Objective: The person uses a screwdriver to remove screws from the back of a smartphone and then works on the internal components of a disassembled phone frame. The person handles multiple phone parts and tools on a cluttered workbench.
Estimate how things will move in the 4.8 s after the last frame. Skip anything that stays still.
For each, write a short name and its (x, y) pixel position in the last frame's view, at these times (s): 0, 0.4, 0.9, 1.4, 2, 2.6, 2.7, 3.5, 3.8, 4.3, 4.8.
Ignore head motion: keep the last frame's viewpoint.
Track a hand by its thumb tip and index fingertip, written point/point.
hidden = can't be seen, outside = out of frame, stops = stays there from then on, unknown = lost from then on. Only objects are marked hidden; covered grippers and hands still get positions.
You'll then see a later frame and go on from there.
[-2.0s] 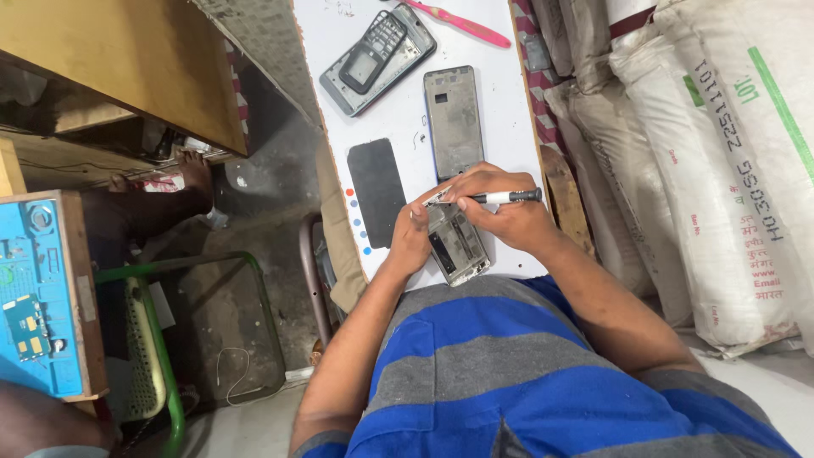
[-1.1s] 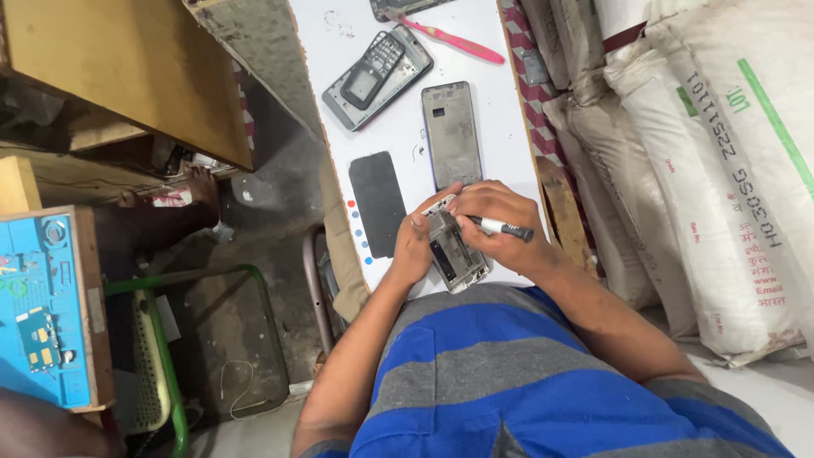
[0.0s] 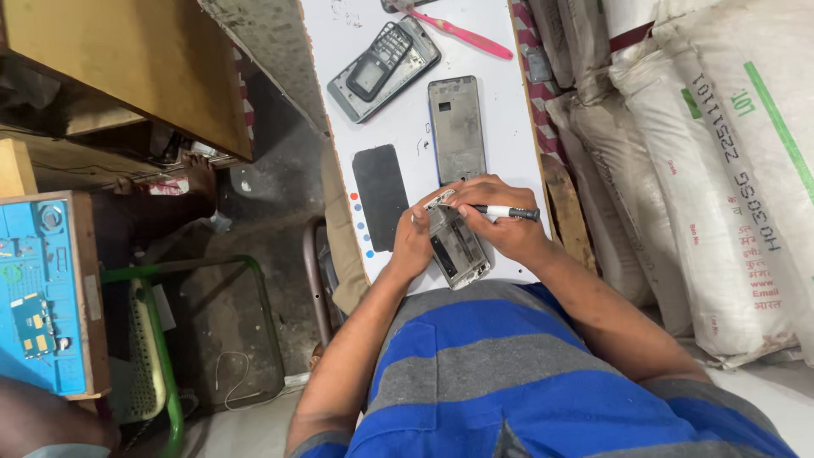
black and white screwdriver: (492, 210) (495, 221) (521, 220) (489, 226) (496, 205) (494, 209) (494, 212) (502, 212) (497, 207) (491, 214) (492, 212)
left hand: (417, 210)/(455, 188) (411, 211)/(456, 192) (394, 220)/(449, 192) (394, 203)/(455, 186) (406, 206)/(460, 187) (416, 199)/(457, 200) (415, 200)/(457, 201) (418, 200)/(457, 200) (419, 199)/(454, 200) (413, 194)/(451, 196) (412, 193)/(451, 198)
right hand: (460, 210)/(454, 203) (464, 222)/(457, 213) (486, 219)/(481, 204) (464, 226)/(461, 205) (467, 216)/(466, 202) (466, 221)/(457, 207) (465, 220)/(456, 208) (471, 215)/(460, 205) (469, 219)/(462, 206) stops

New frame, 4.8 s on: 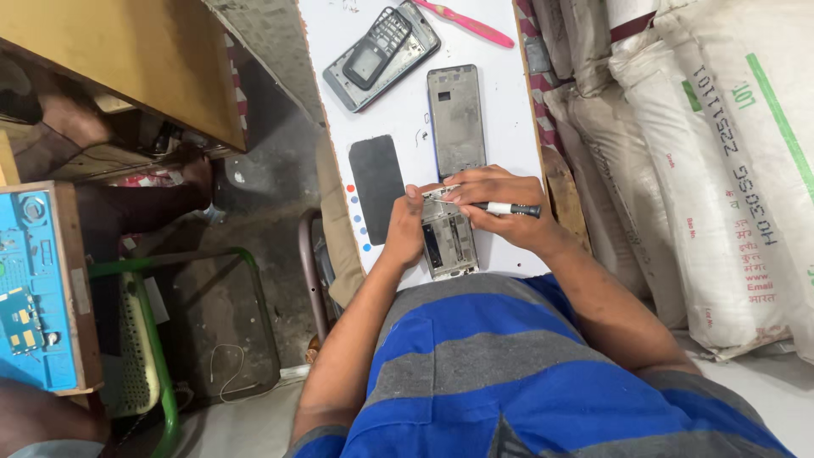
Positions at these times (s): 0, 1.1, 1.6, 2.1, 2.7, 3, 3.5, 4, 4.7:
black and white screwdriver: (492, 207) (476, 221) (475, 223) (481, 220) (488, 206) (487, 189) (494, 184) (491, 192) (492, 195)
right hand: (464, 212)/(456, 203) (447, 214)/(443, 203) (446, 211)/(442, 201) (454, 209)/(450, 198) (456, 205)/(450, 198) (457, 202)/(447, 192) stops

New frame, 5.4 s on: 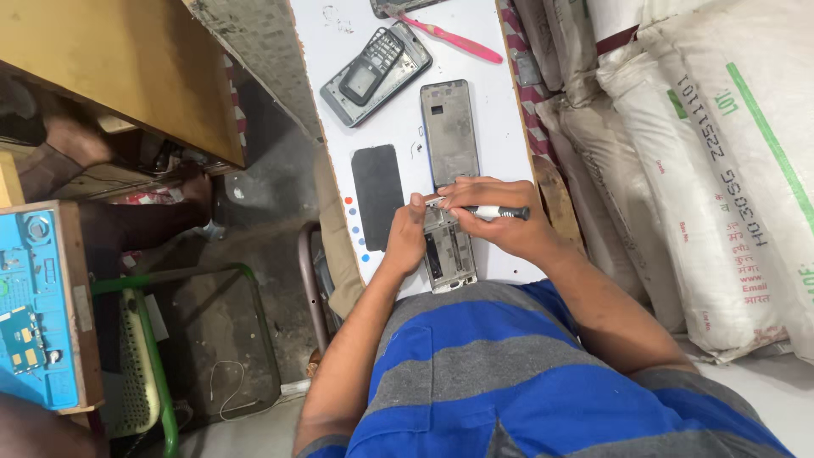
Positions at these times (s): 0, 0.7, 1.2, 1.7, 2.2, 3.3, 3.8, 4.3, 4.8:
black and white screwdriver: (483, 211) (480, 214) (480, 226) (510, 217) (525, 210) (550, 184) (599, 180) (632, 165) (577, 206)
left hand: (416, 195)/(448, 198) (416, 196)/(449, 200) (414, 195)/(446, 198) (407, 191)/(454, 191) (404, 204)/(463, 192) (401, 200)/(457, 199) (395, 196)/(452, 201) (395, 199)/(452, 202) (387, 193)/(450, 187)
right hand: (455, 213)/(446, 205) (454, 212)/(445, 203) (454, 220)/(446, 209) (480, 212)/(477, 203) (491, 215)/(489, 208) (538, 194)/(522, 182) (555, 176)/(546, 171) (608, 133)/(591, 127) (544, 180)/(546, 174)

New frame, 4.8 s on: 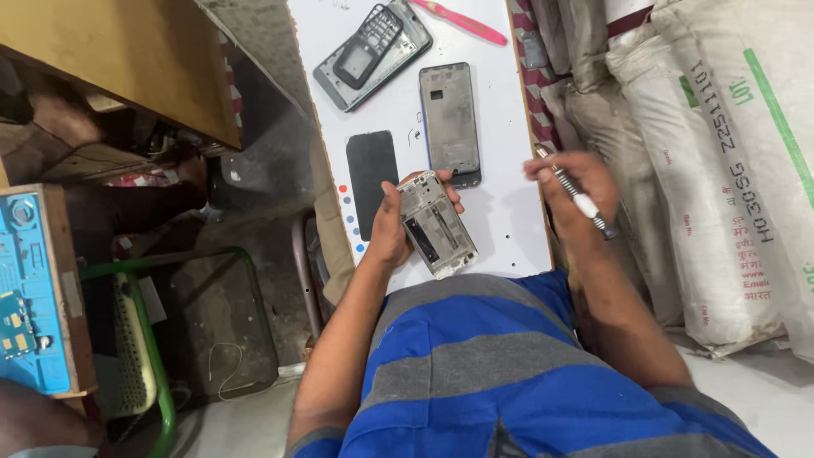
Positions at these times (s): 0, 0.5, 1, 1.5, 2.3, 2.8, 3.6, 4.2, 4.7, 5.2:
black and white screwdriver: (579, 197) (524, 251) (492, 223) (492, 225) (490, 228) (495, 224) (492, 225) (488, 225) (495, 217) (491, 217)
left hand: (381, 183)/(447, 177) (361, 196)/(448, 174) (386, 190)/(450, 176) (390, 191)/(452, 175) (390, 191)/(451, 173) (390, 190)/(449, 175) (396, 194)/(451, 177) stops
right hand: (544, 170)/(547, 163) (501, 237)/(463, 217) (463, 216)/(462, 202) (462, 209)/(461, 201) (459, 212)/(457, 203) (464, 210)/(462, 199) (460, 210)/(458, 201) stops

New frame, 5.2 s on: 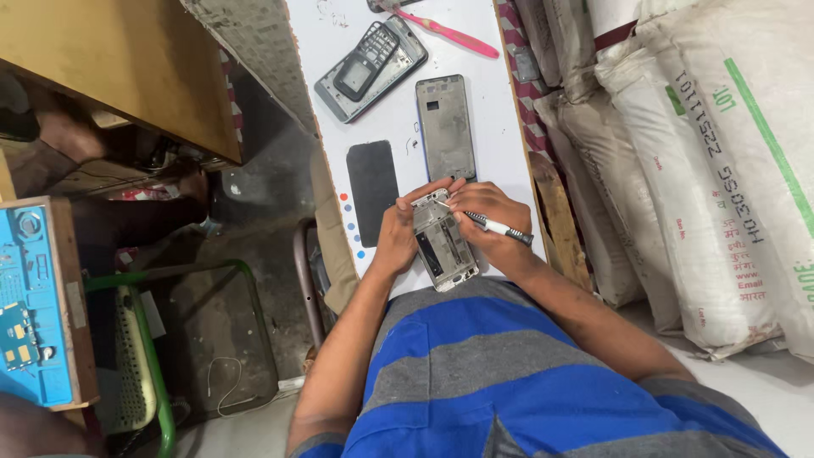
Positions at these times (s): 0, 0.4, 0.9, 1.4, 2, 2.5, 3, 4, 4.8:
black and white screwdriver: (488, 224) (492, 221) (501, 220) (544, 200) (565, 202) (500, 203) (613, 191) (486, 246) (485, 247)
left hand: (400, 201)/(448, 183) (403, 201)/(448, 184) (400, 201)/(450, 182) (394, 195)/(444, 179) (383, 191)/(439, 178) (380, 194)/(440, 178) (373, 195)/(439, 176) (408, 191)/(443, 178) (413, 190)/(444, 179)
right hand: (458, 215)/(453, 206) (460, 214)/(455, 204) (465, 218)/(462, 210) (522, 196)/(503, 185) (543, 187)/(536, 168) (484, 198)/(483, 195) (607, 165)/(607, 143) (463, 237)/(464, 222) (462, 234)/(462, 222)

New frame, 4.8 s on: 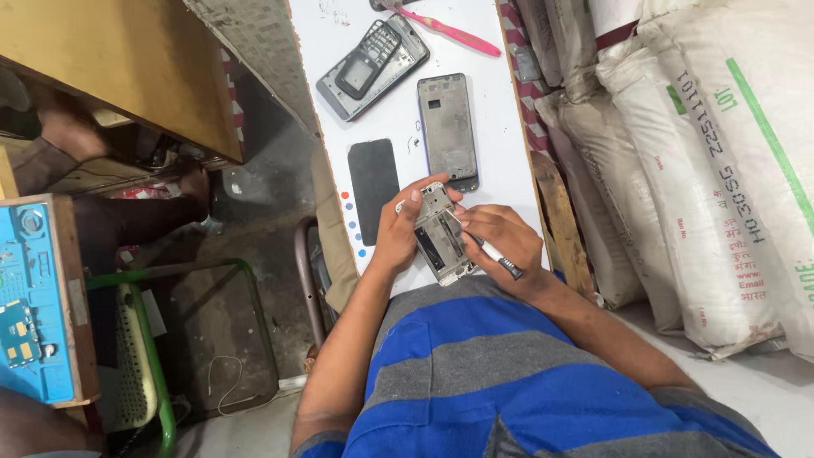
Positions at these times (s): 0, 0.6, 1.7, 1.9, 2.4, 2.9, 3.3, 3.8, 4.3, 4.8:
silver phone frame: (440, 234) (441, 234) (441, 267) (443, 268) (447, 264) (454, 254) (463, 243) (466, 241) (469, 245) (452, 232)
black and white screwdriver: (486, 246) (485, 247) (489, 249) (482, 248) (479, 236) (495, 232) (532, 215) (517, 208) (513, 212) (520, 207)
left hand: (414, 188)/(445, 178) (420, 189)/(450, 178) (417, 216)/(452, 202) (420, 213)/(451, 203) (428, 216)/(455, 204) (448, 220)/(460, 203) (449, 221)/(461, 208) (462, 244)/(465, 213) (463, 249)/(469, 219) (441, 223)/(461, 204)
right hand: (462, 233)/(462, 221) (464, 234)/(464, 222) (455, 256)/(452, 245) (457, 260)/(448, 248) (475, 246)/(451, 238) (467, 239)/(465, 228) (494, 215)/(504, 204) (484, 221)/(491, 202) (488, 213)/(492, 207) (498, 207)/(491, 201)

